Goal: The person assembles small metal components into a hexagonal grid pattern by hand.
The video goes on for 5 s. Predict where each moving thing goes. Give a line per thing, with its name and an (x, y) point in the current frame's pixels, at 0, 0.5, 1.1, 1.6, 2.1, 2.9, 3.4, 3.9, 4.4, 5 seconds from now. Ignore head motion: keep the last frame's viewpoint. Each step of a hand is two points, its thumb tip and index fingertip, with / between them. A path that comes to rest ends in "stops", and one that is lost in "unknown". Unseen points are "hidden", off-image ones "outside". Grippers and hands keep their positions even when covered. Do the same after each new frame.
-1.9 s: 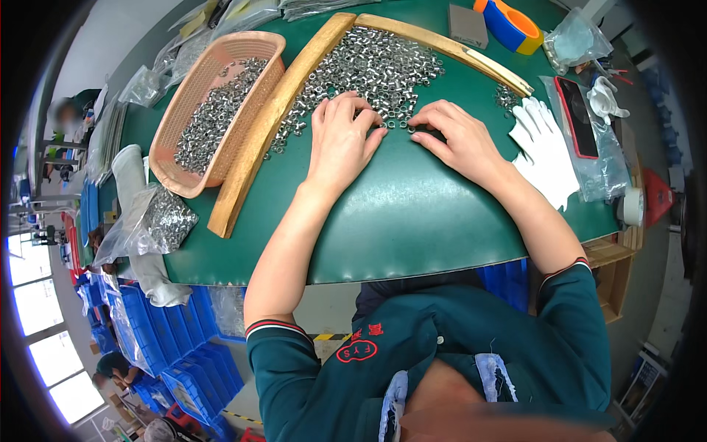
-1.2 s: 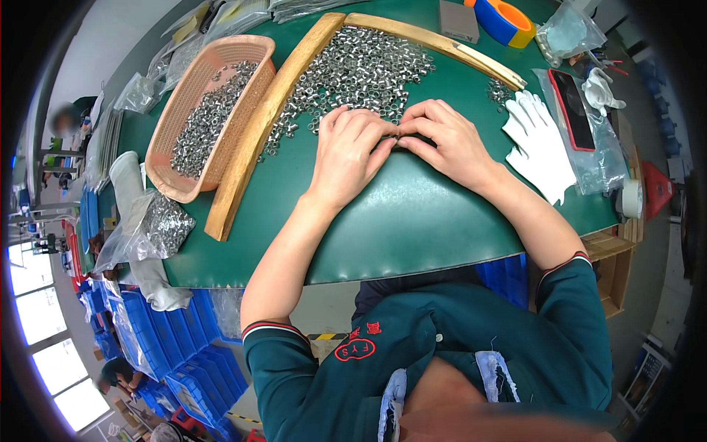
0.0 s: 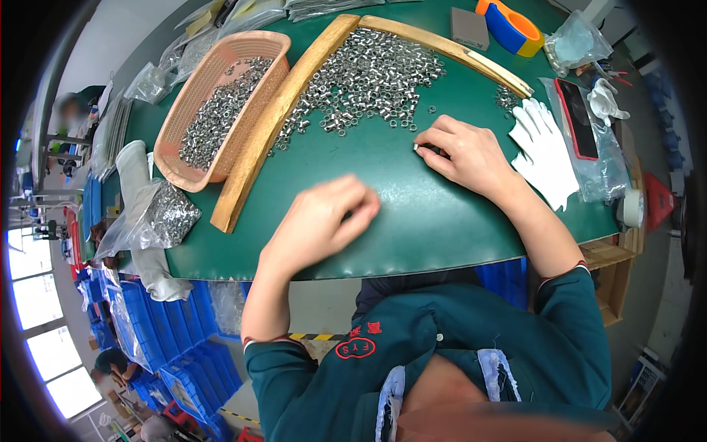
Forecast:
left hand: (370, 211)/(365, 209) (368, 205)/(366, 196) (388, 154)/(386, 140) (389, 118)/(387, 109) (382, 148)/(381, 141) (400, 148)/(397, 144) (389, 144)/(385, 142) (392, 146)/(391, 145) (403, 133)/(398, 129) (396, 125)/(398, 104)
right hand: (424, 151)/(425, 146) (433, 120)/(436, 100) (421, 137)/(420, 130) (423, 134)/(419, 128) (421, 138)/(419, 133) (433, 131)/(424, 125) (436, 149)/(434, 138) (446, 129)/(441, 122) (445, 128)/(441, 121) (435, 130)/(434, 124)

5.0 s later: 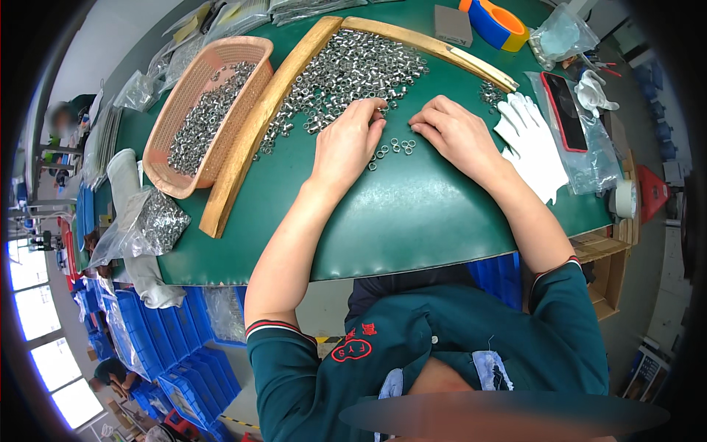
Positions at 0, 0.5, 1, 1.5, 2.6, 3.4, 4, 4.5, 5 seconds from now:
cluster of small metal rings: (394, 148) (394, 148) (394, 148) (396, 166) stops
left hand: (381, 125)/(381, 103) (403, 128)/(410, 97) (384, 137)/(384, 131) (372, 144)/(374, 144) (391, 142)/(385, 129) (373, 145)/(371, 132) (364, 139)/(363, 130) (373, 134)/(374, 123) (382, 134)/(381, 125)
right hand: (419, 128)/(419, 122) (410, 118)/(399, 127) (437, 87)/(417, 94) (403, 153)/(402, 150) (410, 133)/(401, 123) (412, 144)/(403, 136) (412, 136)/(388, 124) (416, 124)/(406, 111) (412, 129)/(409, 120)

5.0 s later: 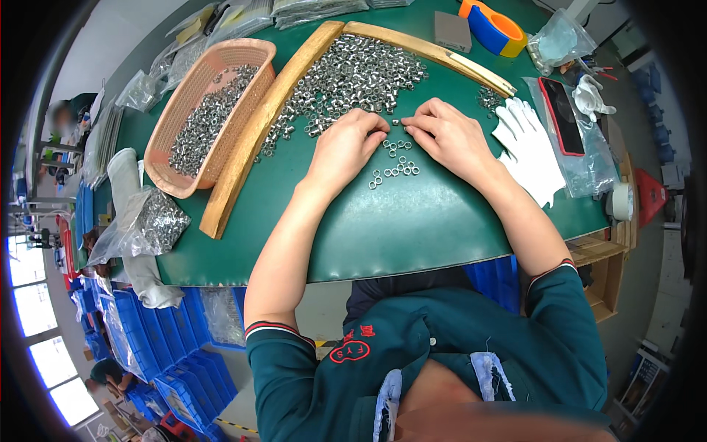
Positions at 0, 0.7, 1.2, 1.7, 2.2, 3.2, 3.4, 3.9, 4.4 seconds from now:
left hand: (382, 138)/(381, 130) (376, 151)/(377, 140) (369, 138)/(371, 130) (368, 157)/(377, 153) (310, 126)/(298, 129) (380, 140)/(381, 122) (378, 139)/(377, 125) (382, 145)/(384, 131) (383, 139)/(378, 126)
right hand: (412, 133)/(408, 125) (405, 135)/(406, 132) (405, 132)/(401, 127) (397, 160)/(394, 154) (413, 125)/(412, 118) (399, 138)/(400, 129) (405, 135)/(404, 123) (393, 145)/(397, 130) (394, 136)/(393, 128)

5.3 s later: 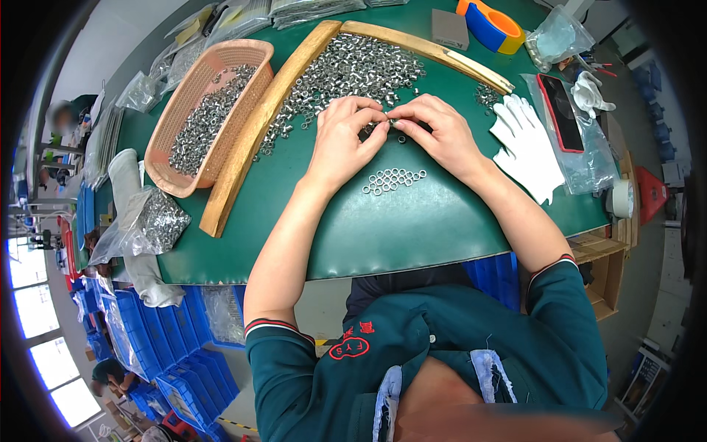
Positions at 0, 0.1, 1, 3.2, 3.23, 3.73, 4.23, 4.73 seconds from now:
left hand: (384, 128)/(381, 121) (383, 128)/(382, 121) (344, 132)/(344, 126) (389, 149)/(385, 145) (388, 149)/(384, 144) (431, 110)/(426, 105) (423, 65)/(423, 59) (348, 132)/(349, 122)
right hand: (399, 125)/(395, 116) (398, 126)/(396, 117) (407, 138)/(402, 130) (416, 137)/(412, 125) (416, 138)/(410, 124) (397, 190)/(389, 187) (399, 153)/(393, 139) (407, 126)/(399, 116)

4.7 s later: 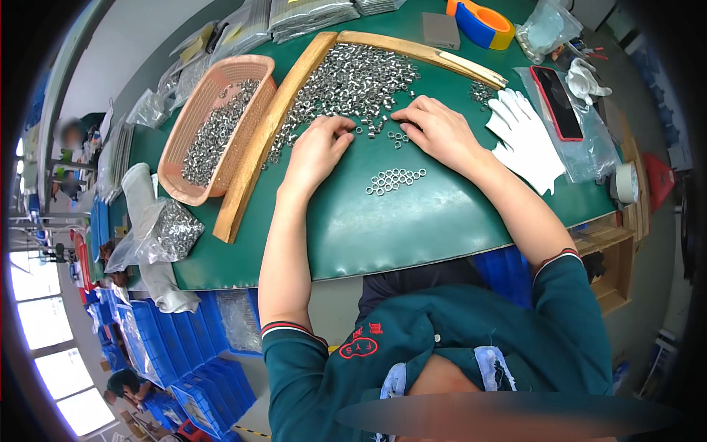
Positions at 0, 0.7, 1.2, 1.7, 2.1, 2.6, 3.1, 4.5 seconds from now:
left hand: (349, 137)/(350, 128) (367, 158)/(363, 148) (351, 151)/(352, 144) (363, 150)/(359, 146) (377, 155)/(369, 143) (383, 153)/(376, 141) (380, 147)/(381, 138) (373, 157)/(369, 148)
right hand: (406, 127)/(398, 119) (409, 146)/(392, 139) (407, 142)/(383, 134) (405, 141)/(380, 132) (409, 138)/(389, 129) (409, 136)/(385, 120) (409, 133)/(395, 127) (410, 140)/(394, 134)

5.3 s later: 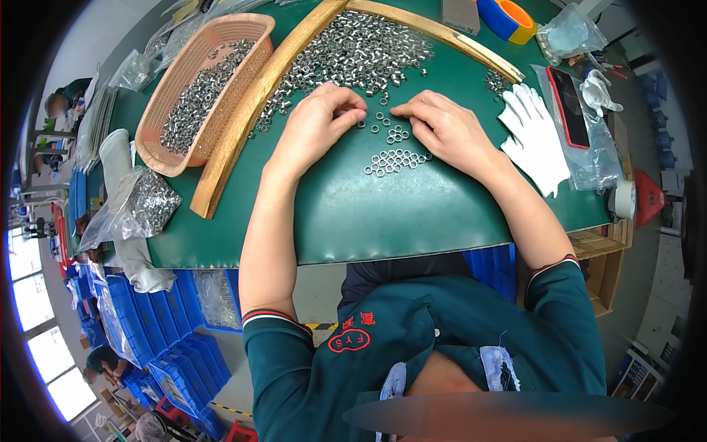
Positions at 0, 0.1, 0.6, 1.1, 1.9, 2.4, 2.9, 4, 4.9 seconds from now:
left hand: (364, 117)/(362, 109) (362, 114)/(361, 106) (375, 142)/(374, 146) (347, 114)/(348, 116) (377, 130)/(374, 114) (380, 127)/(378, 112) (392, 136)/(389, 122) (375, 117)/(378, 105) (359, 119)/(356, 116)
right hand: (414, 122)/(398, 112) (413, 122)/(396, 111) (415, 135)/(403, 131) (426, 114)/(416, 107) (409, 129)/(407, 115) (420, 114)/(426, 109) (417, 122)/(411, 115) (408, 116)/(408, 110) (399, 120)/(395, 113)

